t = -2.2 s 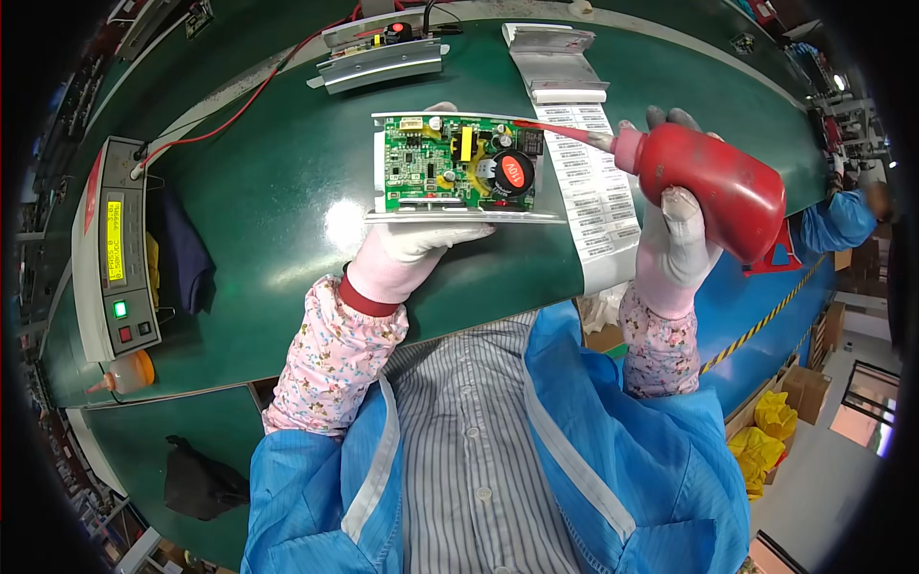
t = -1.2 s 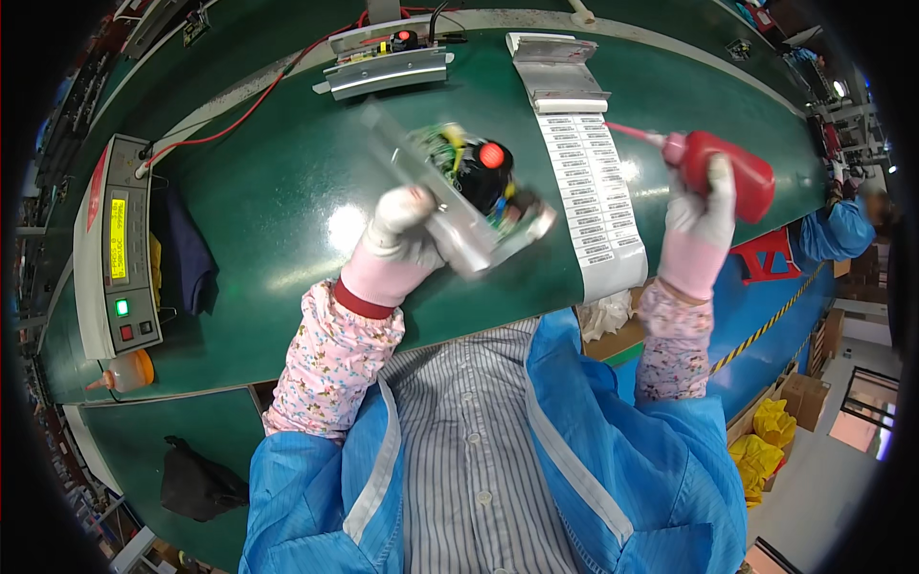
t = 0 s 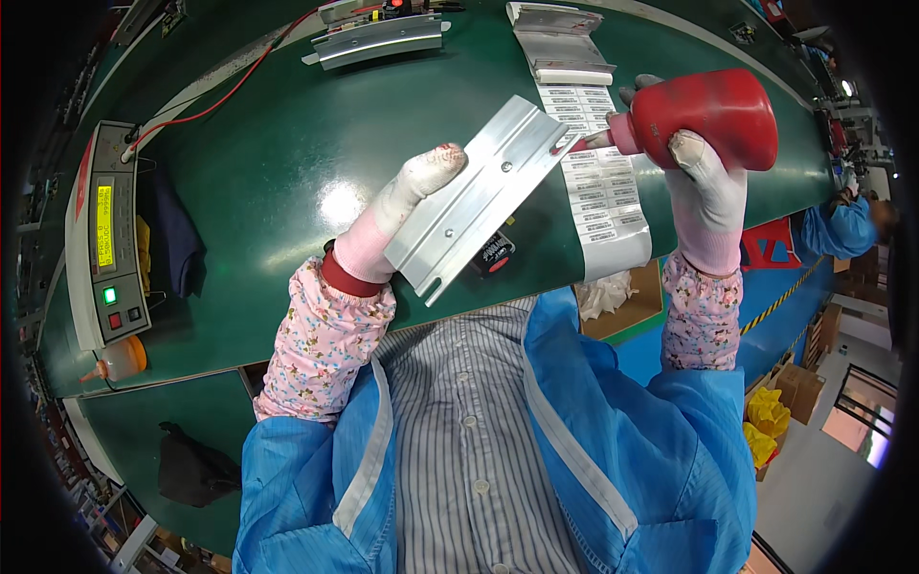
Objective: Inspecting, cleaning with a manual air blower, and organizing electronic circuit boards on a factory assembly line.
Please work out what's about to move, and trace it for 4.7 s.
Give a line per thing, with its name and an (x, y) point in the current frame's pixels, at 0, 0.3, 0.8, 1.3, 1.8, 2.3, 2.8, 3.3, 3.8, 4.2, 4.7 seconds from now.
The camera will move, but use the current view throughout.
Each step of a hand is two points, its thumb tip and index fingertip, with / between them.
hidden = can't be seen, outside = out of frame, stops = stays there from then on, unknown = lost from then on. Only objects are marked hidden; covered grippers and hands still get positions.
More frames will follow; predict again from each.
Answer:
red squeeze bottle: (699, 121) (688, 108) (749, 195) (746, 205) stops
circuit board in aluminium bracket: (478, 198) (478, 200) (468, 152) (458, 163) (458, 163) (458, 163) (458, 163) (434, 123) (429, 128) (393, 24) (380, 12)
circuit board in aluminium bracket: (373, 9) (373, 9) (373, 9) (373, 9) (391, 5) outside (206, 40) stops
black test lead: outside outside outside outside outside (487, 45) (487, 51) (513, 84) (483, 87) outside outside
left hand: (437, 150)/(491, 169) (437, 158)/(488, 179) (445, 126)/(450, 117) (376, 84)/(338, 48) (420, 33)/(407, 9) (279, 6)/outside (413, 141)/(420, 100) (447, 163)/(438, 147) (449, 160)/(439, 148) (396, 53)/(392, 41) (262, 88)/(233, 54)
right hand: (672, 138)/(682, 93) (675, 112)/(675, 80) (739, 196)/(745, 197) (665, 100)/(665, 81) (433, 1)/(459, 2) (476, 70)/(482, 69) (478, 74)/(482, 71) (503, 100)/(507, 108) (472, 110)/(499, 109) (505, 103)/(505, 86) (497, 112)/(492, 93)

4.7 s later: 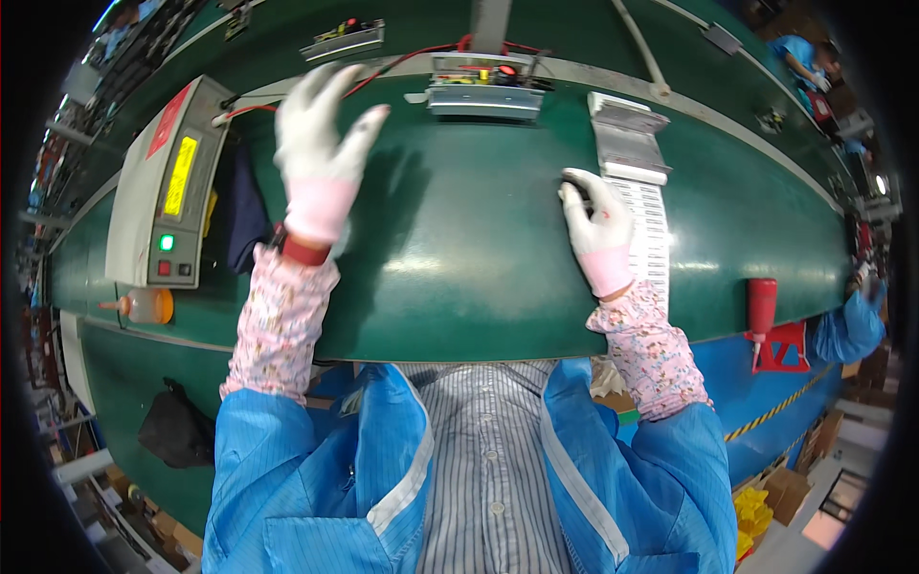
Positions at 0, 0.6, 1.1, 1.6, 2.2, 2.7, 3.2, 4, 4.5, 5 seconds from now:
small barcode label: hidden hidden hidden hidden (665, 299) (708, 216) (685, 154) stops
left hand: (380, 112)/(362, 69) (178, 229)/(143, 231) (492, 242)/(491, 209) (651, 304)/(652, 314) (641, 290)/(646, 296) (620, 316)/(606, 309) (620, 324)/(625, 299) stops
right hand: (568, 192)/(568, 174) (592, 197)/(590, 177) (634, 348)/(656, 308) (652, 359)/(660, 344) (649, 323)/(661, 310) (706, 252)/(710, 234) (669, 187)/(688, 167) stops

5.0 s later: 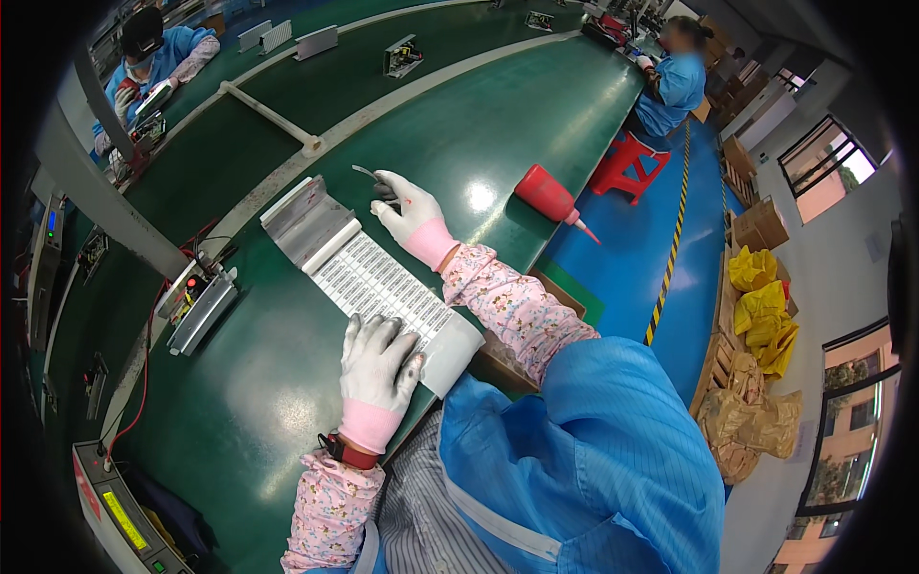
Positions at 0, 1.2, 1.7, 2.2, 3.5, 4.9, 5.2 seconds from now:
circuit board in aluminium bracket: (402, 57) (402, 57) (402, 57) (402, 57) (402, 57) (352, 92) (303, 87)
small barcode label: (365, 172) (370, 169) (370, 170) hidden (374, 190) (339, 61) (320, 6)

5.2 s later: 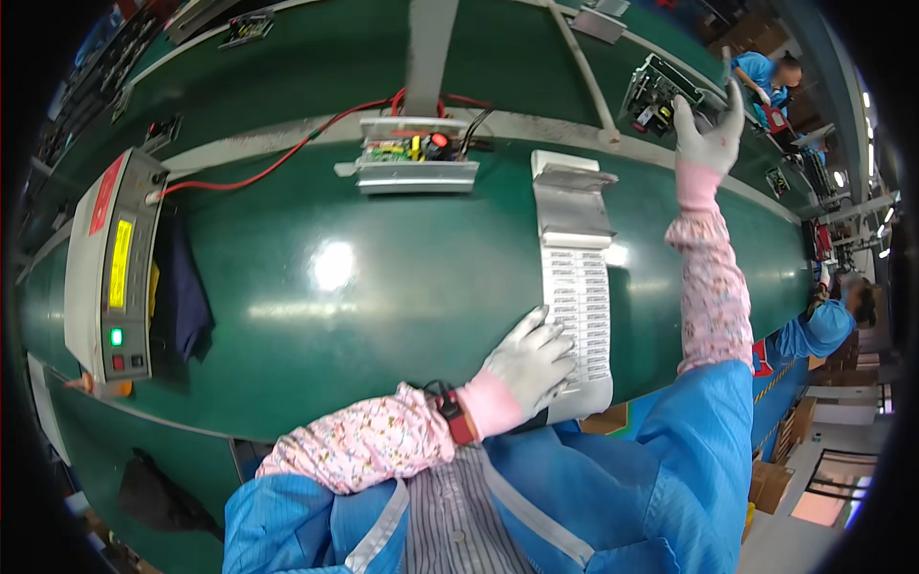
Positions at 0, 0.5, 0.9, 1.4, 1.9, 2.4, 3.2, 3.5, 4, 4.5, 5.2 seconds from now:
red squeeze bottle: (713, 345) (713, 345) (713, 345) (713, 345) (713, 345) (713, 345) (713, 345) (718, 328) (588, 392) (557, 387) (647, 343)
circuit board in aluminium bracket: (661, 100) (407, 366) (440, 344) (441, 343) (443, 345) (451, 345) (470, 319) (465, 322) (443, 307) (435, 315) (423, 314)
small barcode label: (728, 65) (615, 155) (465, 278) (470, 278) (477, 280) (469, 280) hidden hidden hidden hidden hidden
left hand: (569, 379)/(574, 357) (435, 305)/(435, 276) (433, 278)/(439, 267) (442, 280)/(442, 269) (446, 281)/(443, 266) (428, 271)/(421, 248) (463, 313)/(464, 272) (463, 315)/(471, 291) (474, 321)/(464, 278) (471, 321)/(472, 289) (467, 312)/(462, 271)
right hand: (675, 107)/(710, 76) (442, 297)/(413, 233) (495, 268)/(495, 268) (490, 268)/(492, 268) (499, 286)/(496, 252) (528, 289)/(536, 242) (690, 319)/(727, 298) (706, 331)/(722, 325) (567, 371)/(636, 287) (528, 372)/(612, 301) (677, 338)/(651, 274)

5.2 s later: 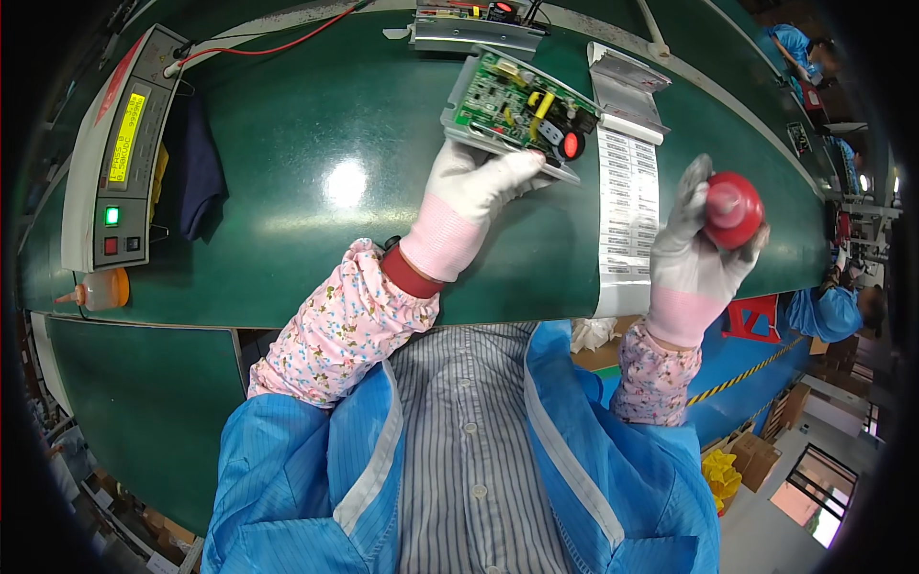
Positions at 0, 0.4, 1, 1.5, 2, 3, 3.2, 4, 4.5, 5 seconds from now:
red squeeze bottle: (729, 210) (697, 228) (701, 226) (695, 209) (809, 263) (766, 276) (756, 278) (738, 198) (748, 204) (737, 191)
circuit board in aluminium bracket: (520, 112) (526, 114) (525, 114) (522, 109) (511, 139) (518, 152) (517, 148) (504, 192) (517, 214) (525, 220)
left hand: (531, 167)/(526, 127) (529, 156)/(530, 123) (525, 153)/(533, 127) (508, 151)/(531, 123) (512, 210)/(529, 118) (505, 222)/(524, 148) (507, 215)/(531, 144) (492, 117)/(548, 152) (513, 150)/(548, 181) (525, 162)/(552, 184)
right hand: (744, 227)/(714, 167) (649, 231)/(705, 193) (652, 226)/(702, 191) (687, 216)/(678, 177) (802, 289)/(777, 198) (692, 261)/(760, 221) (686, 260)/(756, 226) (714, 205)/(712, 159) (710, 209)/(727, 173) (727, 187)/(727, 167)

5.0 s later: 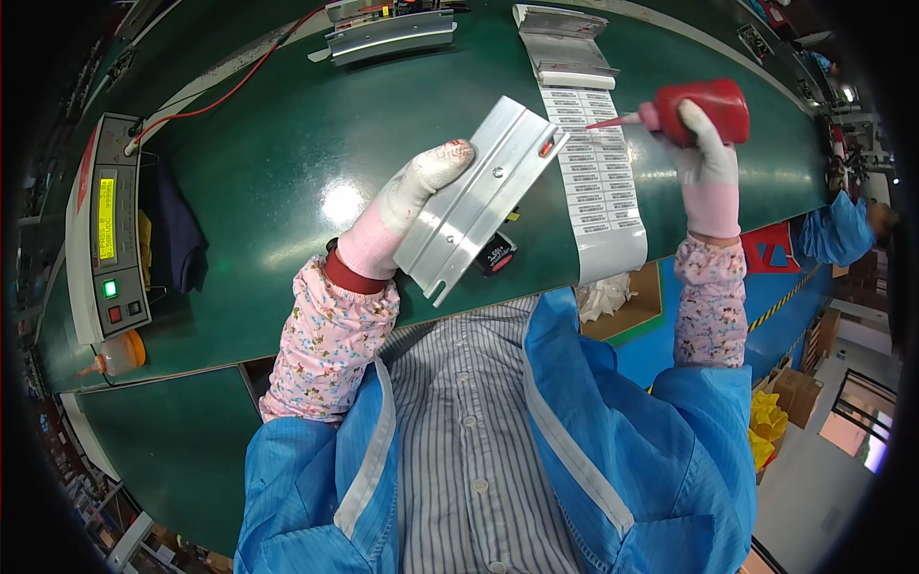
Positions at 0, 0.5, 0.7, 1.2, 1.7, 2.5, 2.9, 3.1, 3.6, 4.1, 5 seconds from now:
red squeeze bottle: (698, 113) (746, 197) (742, 191) (747, 204) stops
circuit board in aluminium bracket: (383, 10) (383, 10) (383, 10) (399, 6) outside (239, 26) stops
circuit board in aluminium bracket: (480, 201) (475, 160) (469, 170) (479, 172) (479, 172) (478, 173) (431, 119) (433, 120) (432, 113) (380, 13) (398, 6)
black test lead: outside outside outside outside (468, 27) (478, 48) (511, 75) (496, 81) (476, 72) outside outside
left hand: (453, 144)/(495, 158) (442, 126)/(451, 124) (428, 147)/(417, 142) (435, 31)/(417, 9) (356, 29)/(340, 1) (437, 194)/(439, 155) (444, 160)/(433, 145) (443, 155)/(431, 144) (428, 136)/(421, 123) (373, 38)/(368, 17) (129, 250)/(100, 249)
right hand: (692, 114)/(689, 93) (738, 205)/(748, 199) (732, 185)/(752, 169) (456, 2)/(469, 0) (477, 41)/(482, 44) (471, 67)/(479, 71) (501, 91)/(506, 100) (489, 94)/(500, 99) (489, 91)/(494, 89) (510, 101)/(505, 85) (566, 110)/(561, 88)

